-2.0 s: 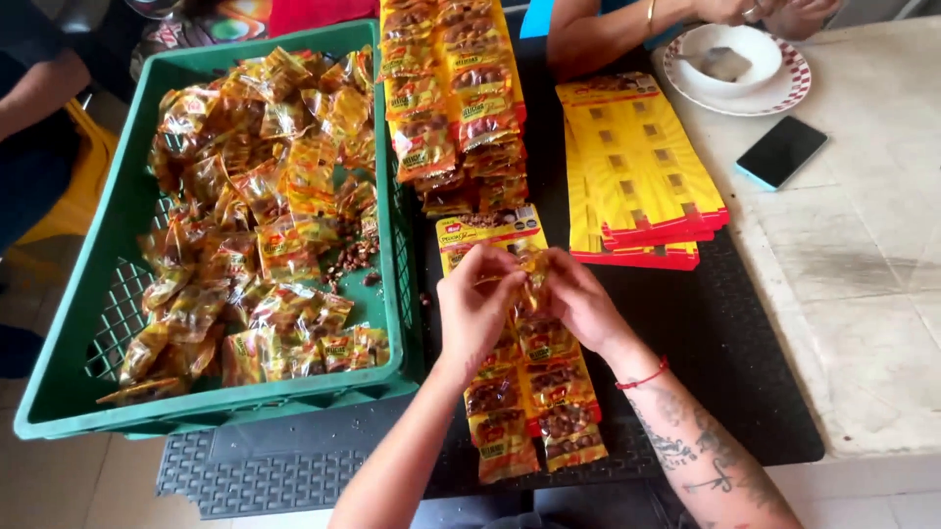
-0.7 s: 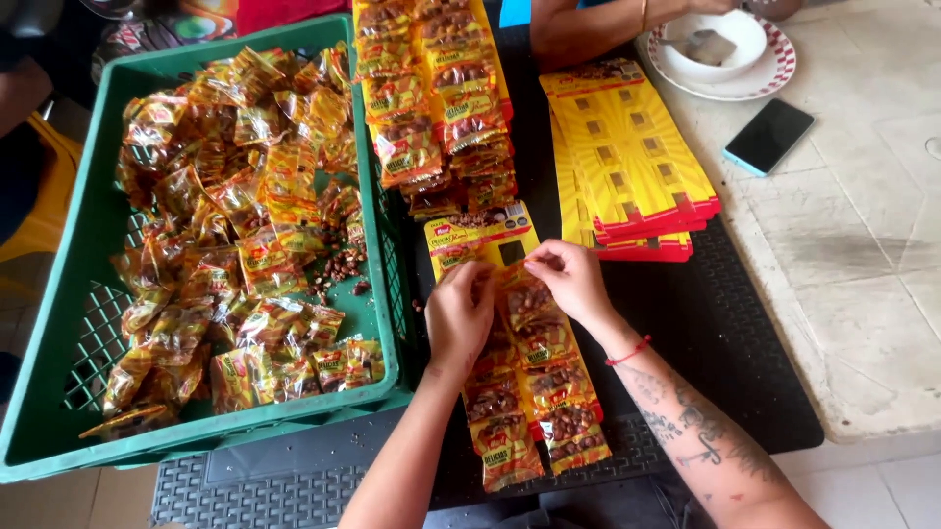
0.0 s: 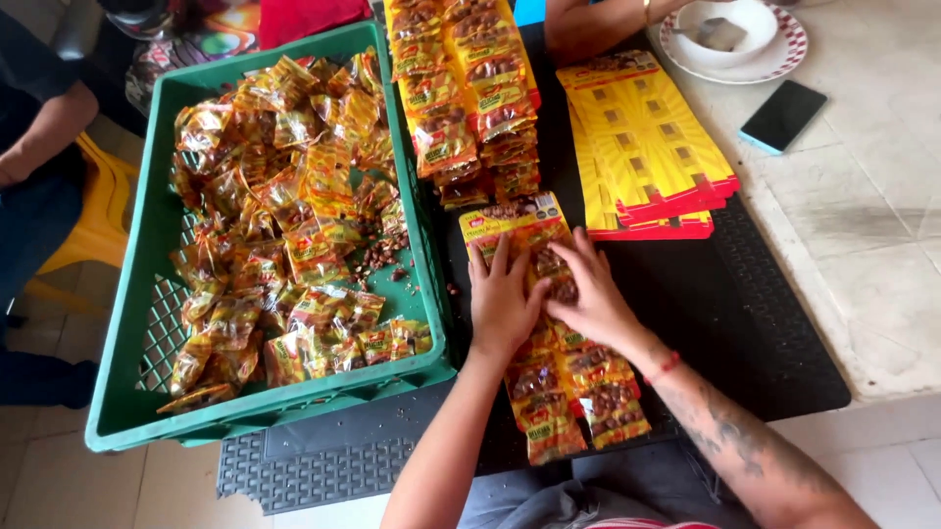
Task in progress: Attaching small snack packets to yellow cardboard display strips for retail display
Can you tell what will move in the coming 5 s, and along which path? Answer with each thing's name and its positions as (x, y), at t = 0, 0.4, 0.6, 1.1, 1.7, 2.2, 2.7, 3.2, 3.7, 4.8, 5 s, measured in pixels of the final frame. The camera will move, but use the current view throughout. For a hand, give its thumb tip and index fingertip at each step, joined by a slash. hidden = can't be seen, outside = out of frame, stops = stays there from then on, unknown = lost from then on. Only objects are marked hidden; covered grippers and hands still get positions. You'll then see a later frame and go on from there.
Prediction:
yellow display strip filled with packets: (547, 326) (581, 394) (582, 390) (592, 340) outside (454, 67) stops
stack of empty yellow display strips: (644, 147) (644, 147) (644, 147) (644, 147) (644, 147) (637, 153) (620, 286) (635, 292) stops
small snack packet: (553, 267) (588, 319) (583, 309) (630, 288) outside outside stops
left hand: (549, 280)/(530, 249) (592, 370)/(563, 313) (582, 370)/(555, 315) (502, 360)/(479, 307) (533, 345)/(524, 319) (537, 353)/(537, 337) (594, 394)/(564, 327) (605, 407)/(568, 331) stops
right hand: (544, 302)/(551, 244) (610, 291)/(623, 271) (583, 337)/(592, 291) (650, 374)/(659, 327) outside (611, 114)/(633, 105) (597, 348)/(614, 294) (618, 213)/(637, 172) (619, 214)/(643, 167) (649, 203)/(654, 172) (655, 225)/(652, 228)

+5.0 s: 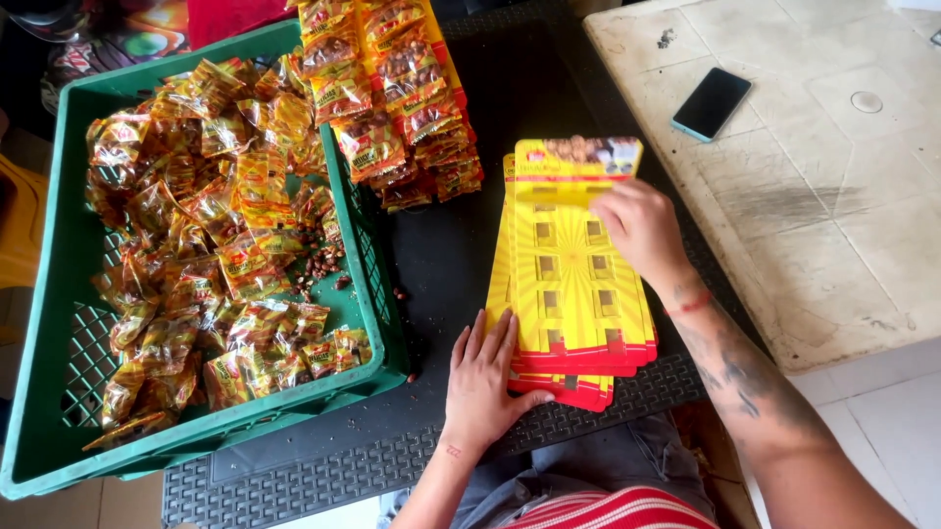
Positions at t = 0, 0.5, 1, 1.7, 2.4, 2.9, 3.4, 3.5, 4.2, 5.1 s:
stack of empty yellow display strips: (573, 276) (573, 276) (573, 276) (573, 276) (573, 251) (573, 97) (565, 98) stops
single yellow display strip: (582, 247) (583, 277) (576, 250) (575, 255) (689, 301) (793, 343) (544, 299) (519, 293) (502, 289) (502, 289)
small snack packet: hidden hidden hidden hidden hidden hidden hidden hidden (160, 223) (495, 439)
left hand: (557, 396)/(514, 320) (558, 338)/(527, 278) (551, 177)/(546, 177) (536, 169)/(528, 181) (585, 387)/(587, 318) (598, 176)/(590, 124) (477, 485)/(491, 467) (417, 460)/(429, 446) (152, 246)/(146, 229) (502, 408)/(495, 407)
right hand: (597, 209)/(594, 211) (623, 252)/(613, 248) (606, 192)/(599, 176) (604, 243)/(585, 243) unknown

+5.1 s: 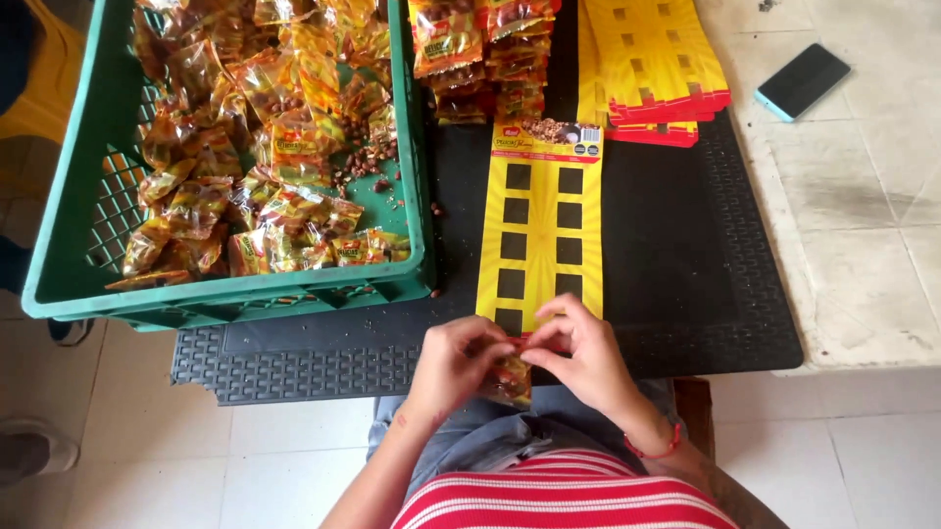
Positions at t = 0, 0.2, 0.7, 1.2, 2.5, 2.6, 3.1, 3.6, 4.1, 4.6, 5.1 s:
small snack packet: (507, 378) (500, 352) (490, 338) (500, 352) stops
small snack packet: hidden hidden hidden hidden (507, 340) (507, 328) (500, 293) (500, 303) stops
small snack packet: hidden hidden hidden hidden hidden hidden hidden (205, 113) (487, 250) (506, 242) (515, 305)
left hand: (518, 350)/(512, 348) (503, 316)/(494, 317) (444, 275)/(434, 282) (188, 208)/(185, 203) (500, 306)/(503, 305) (504, 294)/(505, 289) (412, 221)/(416, 234) (183, 115)/(176, 96) (440, 233)/(444, 222) (485, 239)/(474, 244) (496, 277)/(510, 238)
right hand: (525, 358)/(542, 324) (527, 322)/(537, 308) (490, 352)/(491, 326) (517, 361)/(508, 324) (527, 318)/(523, 300) (527, 301)/(522, 292) (492, 312)/(496, 283) (501, 325)/(500, 280) (503, 245)/(489, 225) (550, 244)/(546, 239) (524, 277)/(519, 275)

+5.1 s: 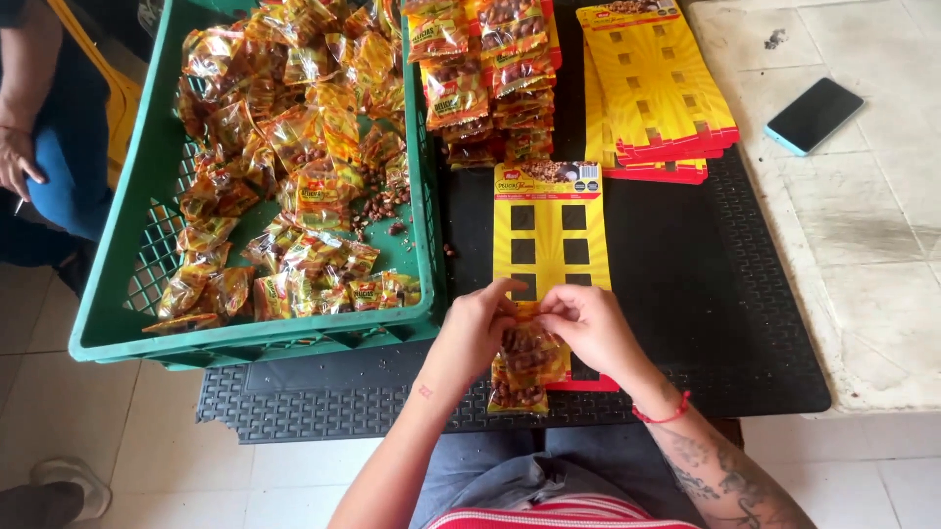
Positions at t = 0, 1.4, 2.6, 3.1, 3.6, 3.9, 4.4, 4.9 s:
small snack packet: (529, 345) (518, 298) stops
small snack packet: hidden (232, 107) (529, 300) (520, 258) stops
small snack packet: hidden hidden hidden hidden (272, 222) (321, 189) (550, 296) (544, 333)
left hand: (511, 317)/(524, 279) (244, 133)/(239, 130) (538, 321)/(517, 287) (473, 345)/(464, 332) (260, 242)/(266, 213) (360, 221)/(335, 181) (556, 323)/(528, 285) (540, 326)/(532, 309)
right hand: (538, 317)/(533, 315) (555, 307)/(540, 310) (550, 297)/(570, 279) (526, 235)/(525, 218) (483, 304)/(500, 249) (502, 293)/(503, 256) (585, 280)/(572, 285) (555, 338)/(553, 317)

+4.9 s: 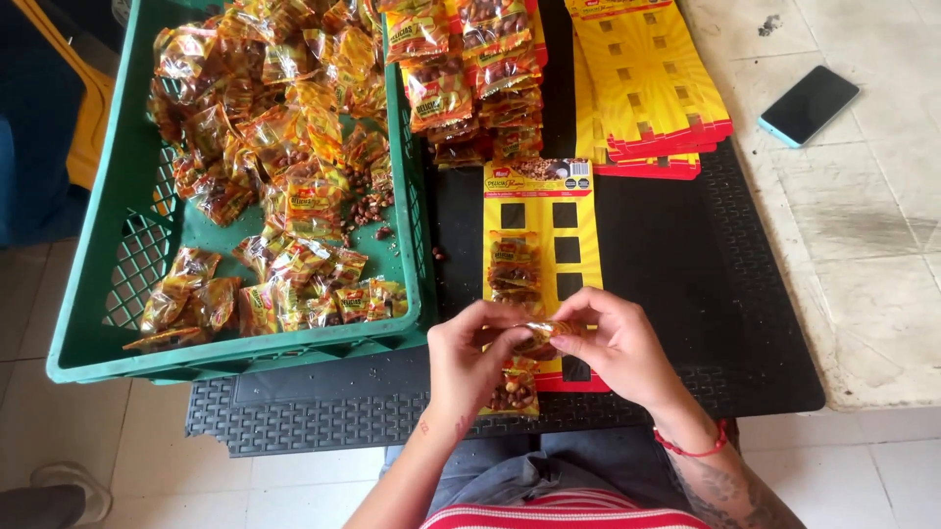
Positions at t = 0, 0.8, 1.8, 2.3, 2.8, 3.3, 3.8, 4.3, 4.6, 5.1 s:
small snack packet: (541, 336) (515, 214) (512, 223) stops
small snack packet: hidden hidden (194, 162) (542, 310) (566, 363) (592, 419) (562, 387) (551, 406) stops
small snack packet: hidden hidden hidden hidden hidden hidden hidden (312, 258) (322, 223) (476, 323)
left hand: (536, 331)/(528, 313) (295, 246)/(264, 231) (245, 184)/(200, 158) (530, 378)/(498, 364) (548, 346)/(545, 339) (582, 406)/(569, 367) (557, 346)/(553, 337) (319, 275)/(300, 254) (326, 225)/(335, 224) (436, 291)/(456, 279)
right hand: (552, 341)/(550, 320) (522, 191)/(520, 169) (555, 286)/(550, 268) (576, 330)/(589, 309) (580, 379)/(588, 314) (593, 386)/(589, 382) (580, 366)/(578, 344) (549, 416)/(552, 362) (581, 382)/(584, 356) (486, 394)/(527, 271)

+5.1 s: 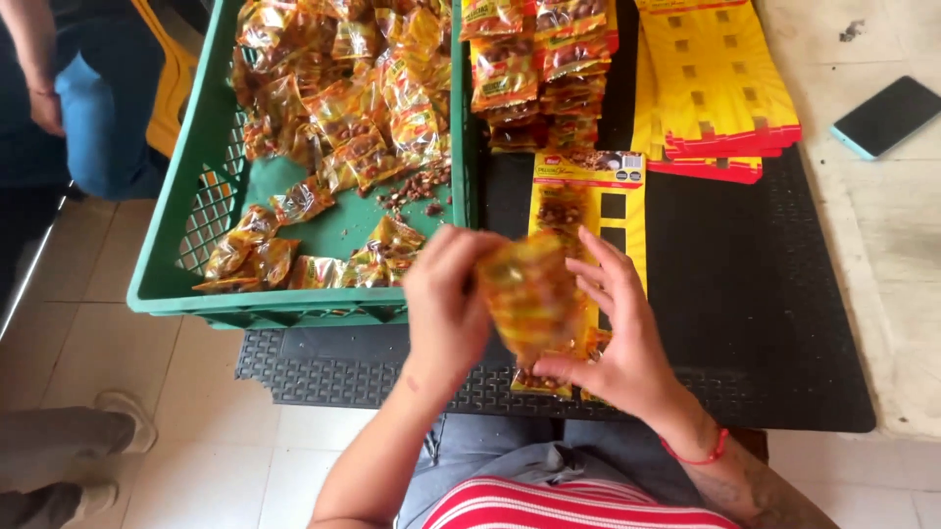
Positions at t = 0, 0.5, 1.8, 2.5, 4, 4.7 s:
small snack packet: (526, 294) (632, 234) (593, 328) (601, 339) stops
small snack packet: hidden hidden hidden hidden (326, 52) (343, 126)
left hand: (490, 260)/(512, 249) (541, 367)/(531, 367) (573, 288)/(570, 279) (335, 139)/(298, 145) (345, 82)/(315, 59) (354, 120)/(334, 137)
right hand: (528, 364)/(581, 249) (576, 257)/(584, 189) (581, 342)/(585, 313) (574, 356)/(579, 315) (584, 365)/(591, 327) (582, 351)/(603, 305)

